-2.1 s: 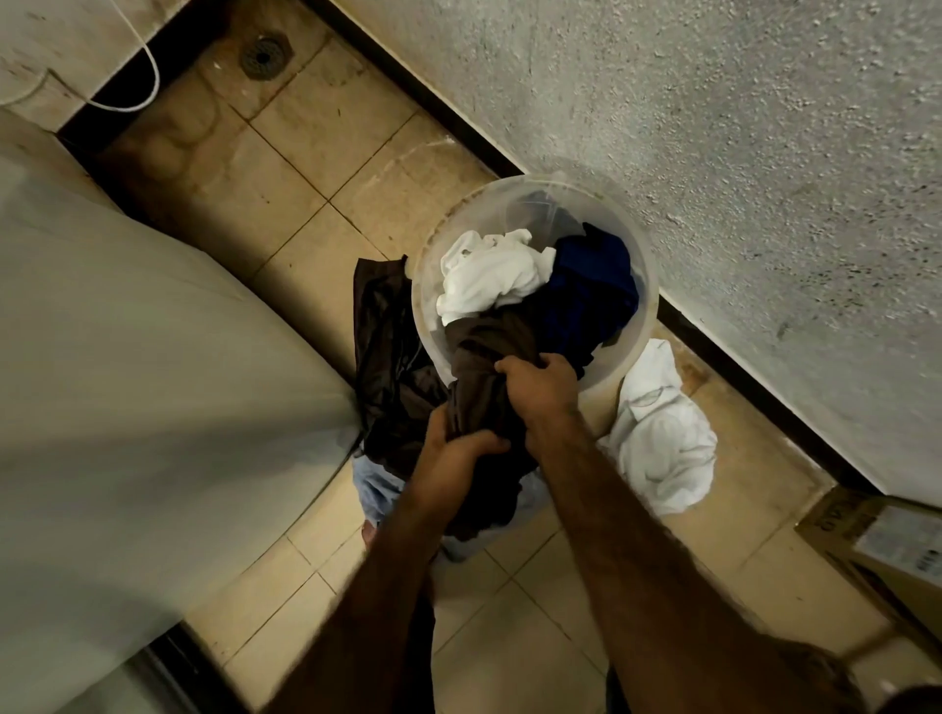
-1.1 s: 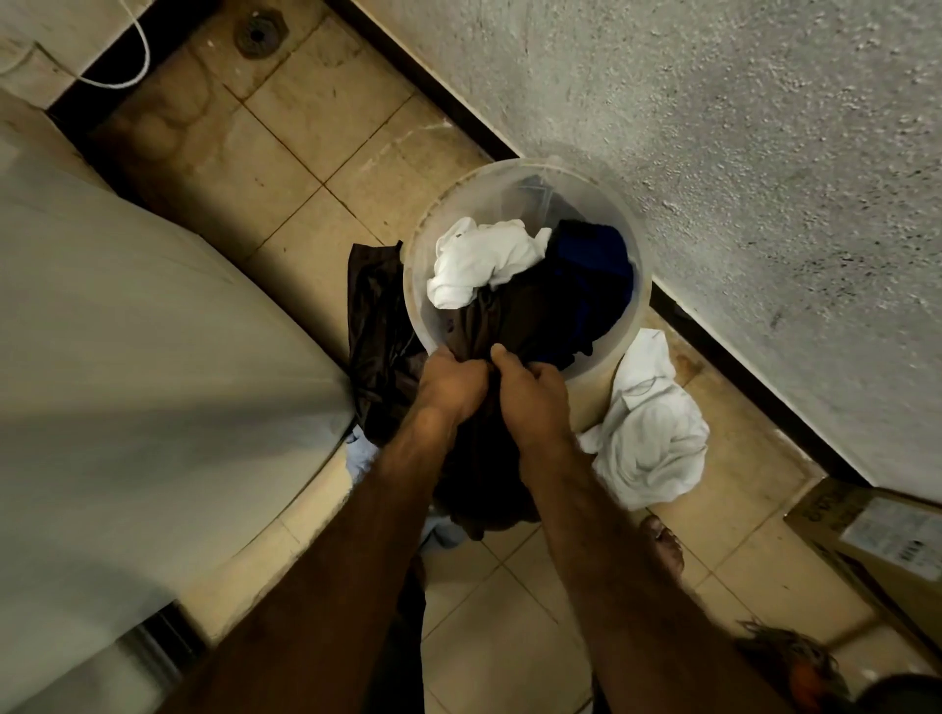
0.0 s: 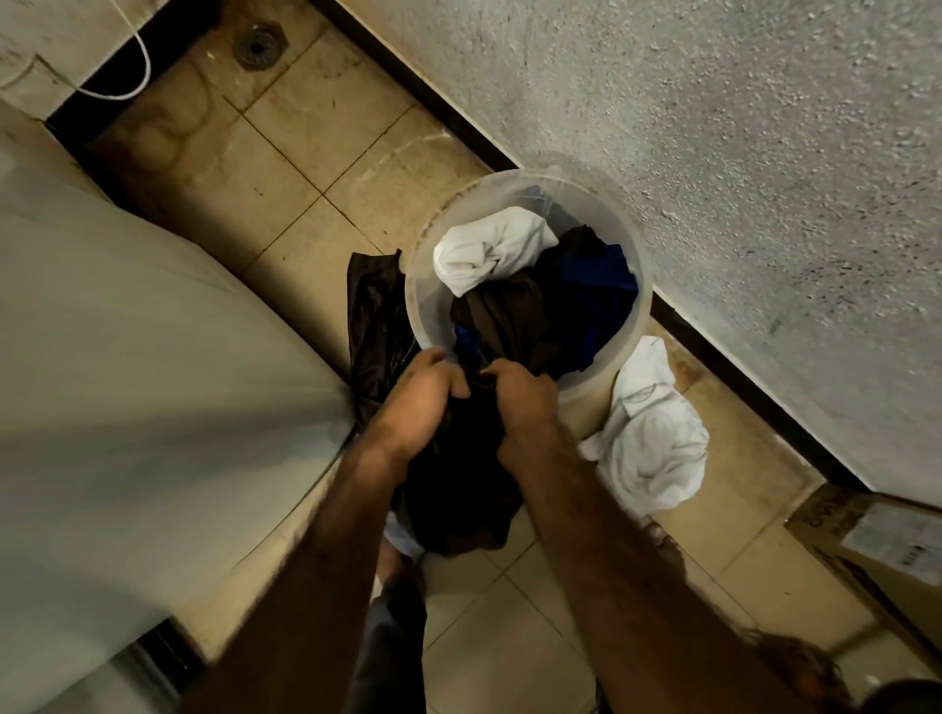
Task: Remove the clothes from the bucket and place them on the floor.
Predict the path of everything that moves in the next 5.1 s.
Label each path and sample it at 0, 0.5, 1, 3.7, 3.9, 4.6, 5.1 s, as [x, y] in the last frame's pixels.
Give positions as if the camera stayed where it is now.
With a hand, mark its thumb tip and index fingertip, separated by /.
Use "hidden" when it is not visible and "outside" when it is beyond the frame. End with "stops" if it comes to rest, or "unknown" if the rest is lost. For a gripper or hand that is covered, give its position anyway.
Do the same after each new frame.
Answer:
dark brown eyelet curtain: [474, 420] [480, 400] [483, 427] [405, 449] [391, 453] [385, 456] [391, 419]
left hand: [461, 396]/[472, 367] [517, 363]/[489, 349] [508, 385]/[509, 374] [342, 487]/[331, 492] [316, 503]/[326, 496] [391, 448]/[349, 430] [462, 371]/[458, 357]
right hand: [486, 381]/[499, 360] [444, 437]/[448, 417] [500, 349]/[511, 361] [400, 449]/[408, 435] [385, 461]/[386, 446] [383, 438]/[408, 416] [463, 401]/[459, 397]

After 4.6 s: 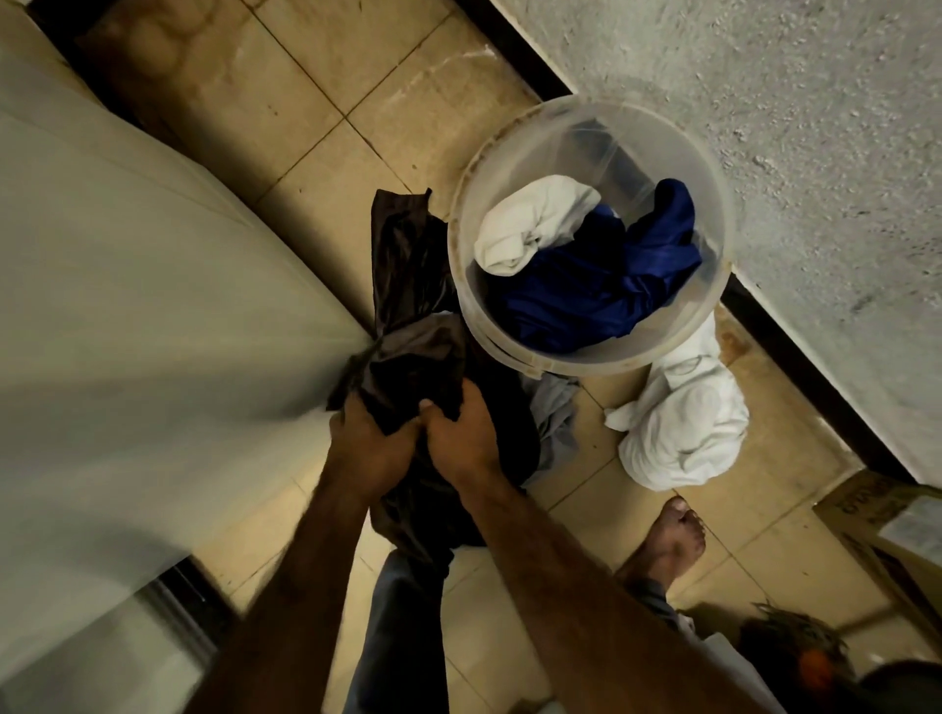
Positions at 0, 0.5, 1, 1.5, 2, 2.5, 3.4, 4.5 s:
dark brown eyelet curtain: [419, 420] [437, 339] stops
navy satin eyelet curtain: [596, 280] [596, 280] [596, 280] [608, 274] [587, 275] [577, 290] [601, 352] [538, 372]
left hand: [431, 414]/[381, 388] [513, 332]/[508, 316] [545, 334]/[539, 311] [574, 323]/[569, 322] [550, 321]/[559, 342] [596, 264]/[589, 287] [581, 278]/[555, 273] [504, 336]/[508, 344]
right hand: [420, 401]/[445, 378] [512, 366]/[505, 361] [619, 364]/[614, 356] [594, 342]/[584, 346] [582, 283]/[628, 296] [602, 329]/[602, 310] [469, 444]/[464, 426] [471, 485]/[482, 496]

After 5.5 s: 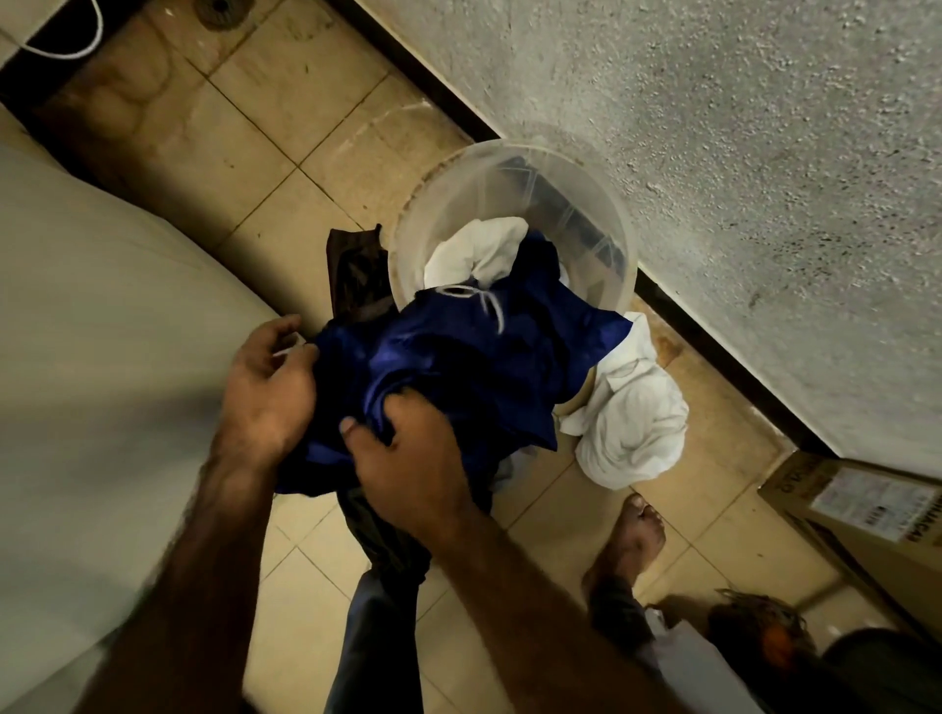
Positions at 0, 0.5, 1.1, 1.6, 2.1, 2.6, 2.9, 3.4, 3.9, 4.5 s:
navy satin eyelet curtain: [456, 375] [465, 390] [456, 407] [451, 414] [468, 408] [461, 401] [480, 381] [454, 394] [468, 418] [472, 413]
left hand: [327, 337]/[331, 321] [431, 398]/[375, 355] [397, 482]/[398, 494] [404, 358]/[436, 375] [456, 354]/[455, 348] [460, 324]/[444, 362] [449, 368]/[445, 347] [423, 483]/[441, 466] [444, 441]/[406, 387] [481, 436]/[464, 424]
right hand: [341, 431]/[366, 443] [359, 500]/[377, 519] [438, 369]/[462, 390] [454, 389]/[450, 397] [482, 359]/[451, 404] [463, 374]/[460, 374] [405, 428]/[416, 463] [450, 393]/[459, 385] [352, 519]/[352, 526] [492, 399]/[489, 382]

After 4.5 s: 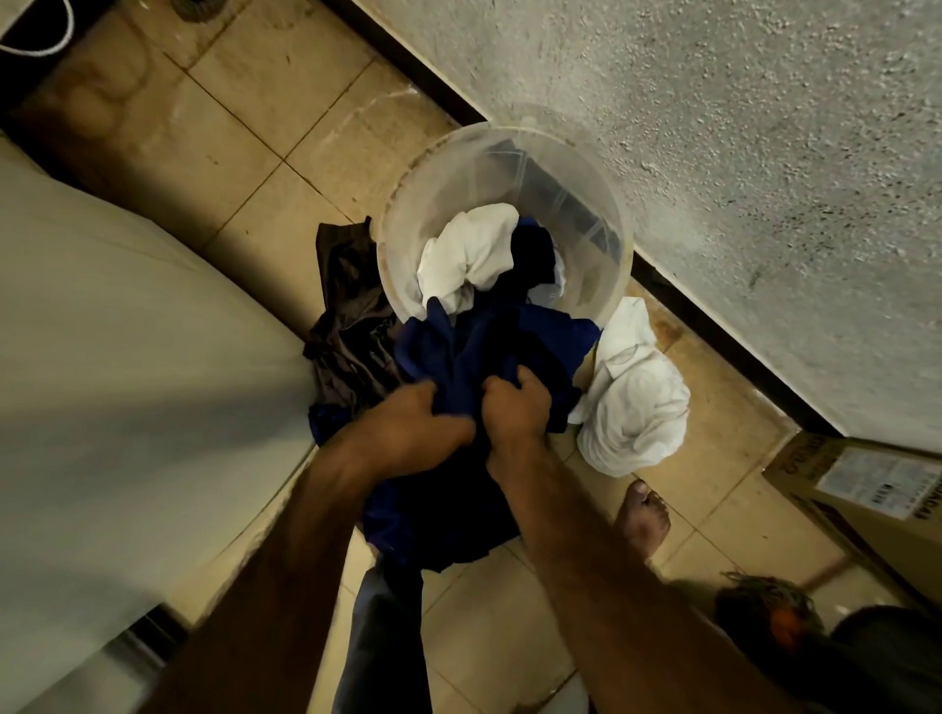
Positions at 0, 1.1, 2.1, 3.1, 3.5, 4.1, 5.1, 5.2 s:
navy satin eyelet curtain: [468, 405] [457, 439] [413, 470] [385, 414] stops
white cloth: [467, 253] [467, 253] [467, 253] [469, 231] [485, 250] [492, 267] [506, 289] [507, 302]
left hand: [477, 429]/[459, 417] [450, 423]/[442, 438] [412, 366]/[390, 353] [478, 298]/[459, 266] [477, 283]/[468, 278] [495, 291]/[478, 278] [487, 249]/[474, 283] [500, 249]/[484, 283]
right hand: [488, 390]/[485, 373] [460, 379]/[475, 379] [407, 416]/[406, 403] [506, 326]/[507, 323] [502, 310]/[503, 304] [514, 313]/[524, 304] [538, 287]/[516, 289] [543, 287]/[519, 296]

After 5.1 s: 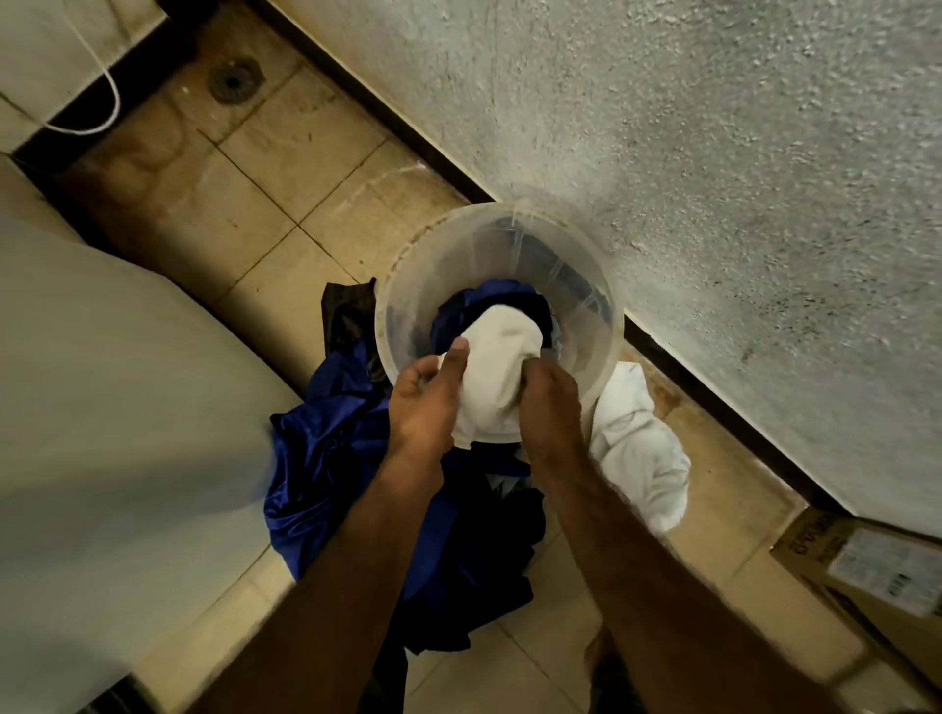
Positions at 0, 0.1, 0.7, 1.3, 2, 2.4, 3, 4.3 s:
white cloth: [493, 368] [494, 380] [539, 408] [581, 433] [690, 440] stops
blue and navy panelled garment: [493, 299] [493, 299] [493, 299] [493, 299] [493, 299] [493, 299] [499, 315] [515, 384]

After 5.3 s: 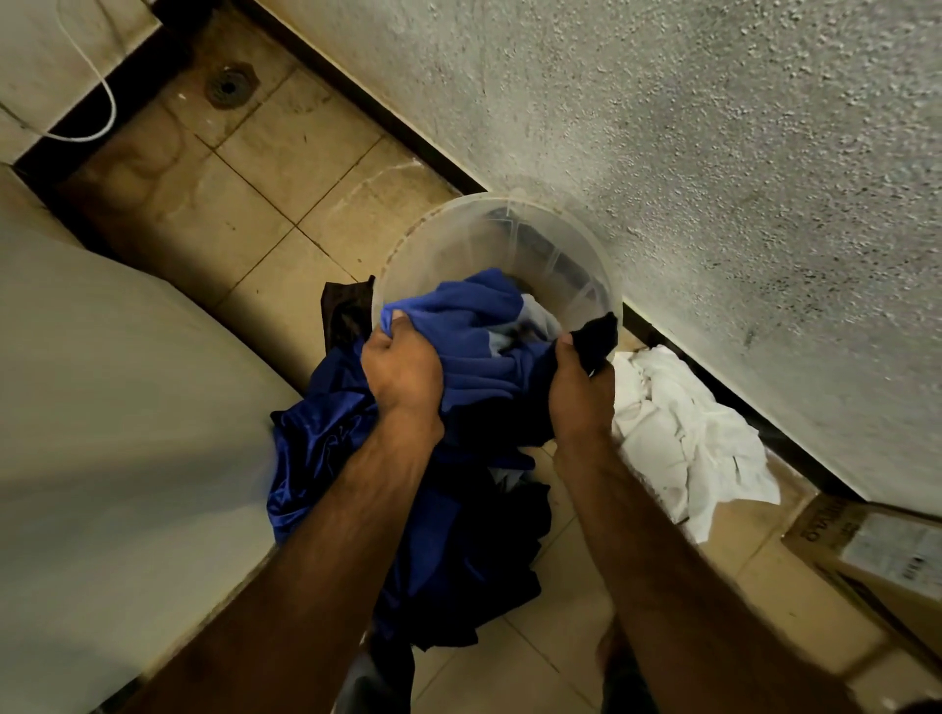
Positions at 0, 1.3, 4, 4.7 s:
blue and navy panelled garment: [486, 353] [486, 398] [354, 426] [354, 426]
khaki-brown cloth: [490, 381] [490, 381] [510, 341] [484, 316]
left hand: [402, 315]/[424, 327] [453, 356]/[443, 395] [500, 333]/[492, 334] [486, 323]/[480, 329]
right hand: [561, 329]/[574, 343] [472, 326]/[492, 336] [509, 379]/[526, 387] [488, 352]/[497, 323]

